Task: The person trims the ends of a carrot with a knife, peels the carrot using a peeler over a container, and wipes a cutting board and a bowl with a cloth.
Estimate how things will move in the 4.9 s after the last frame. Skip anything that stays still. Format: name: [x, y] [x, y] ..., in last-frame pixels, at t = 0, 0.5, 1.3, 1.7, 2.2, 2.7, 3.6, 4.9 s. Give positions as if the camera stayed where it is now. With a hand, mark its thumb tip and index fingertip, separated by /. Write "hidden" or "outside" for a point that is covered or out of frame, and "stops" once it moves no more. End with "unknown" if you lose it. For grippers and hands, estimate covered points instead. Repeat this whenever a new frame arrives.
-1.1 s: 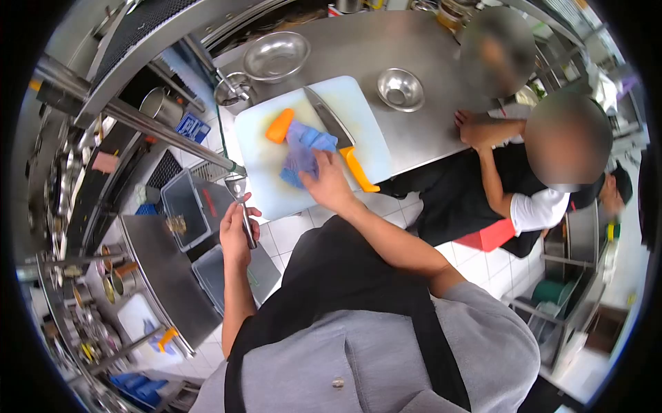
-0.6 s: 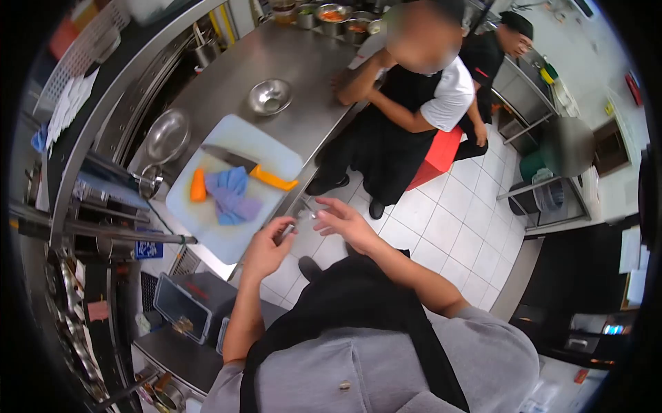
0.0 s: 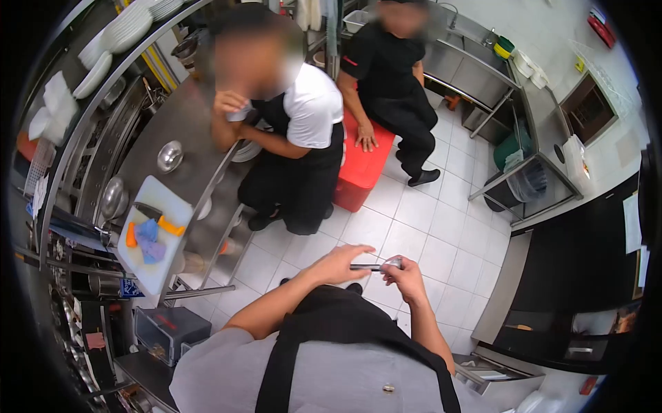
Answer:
metal vegetable peeler: [376, 267] [486, 222] [512, 155] [469, 63] outside outside hidden hidden
left hand: [364, 269]/[367, 252] [311, 280]/[307, 276] [453, 128]/[450, 131] [452, 176]/[449, 182] [442, 111]/[440, 116] [402, 77]/[401, 83] [430, 77]/[431, 86] [508, 167]/[504, 173]
right hand: [383, 266]/[383, 265] [490, 220]/[491, 223] [512, 153]/[514, 154] [472, 61]/[472, 62] outside outside outside [441, 140]/[435, 143]

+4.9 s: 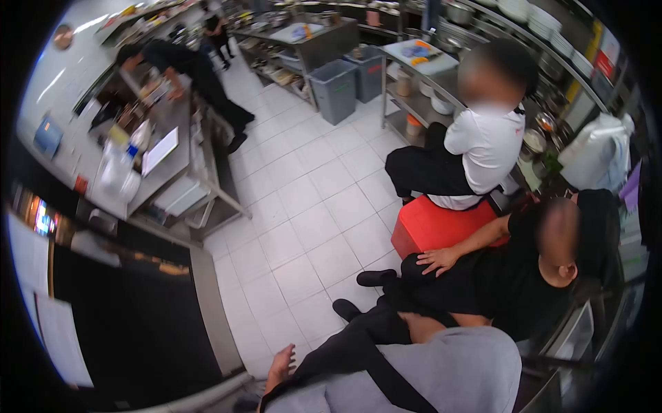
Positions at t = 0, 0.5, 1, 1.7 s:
left hand: [294, 344]/[295, 344] [245, 189]/[257, 184] [298, 124]/[308, 124] [375, 66]/[374, 69]
right hand: [395, 319]/[398, 315] [241, 194]/[244, 177] [297, 133]/[301, 133] [396, 74]/[400, 76]

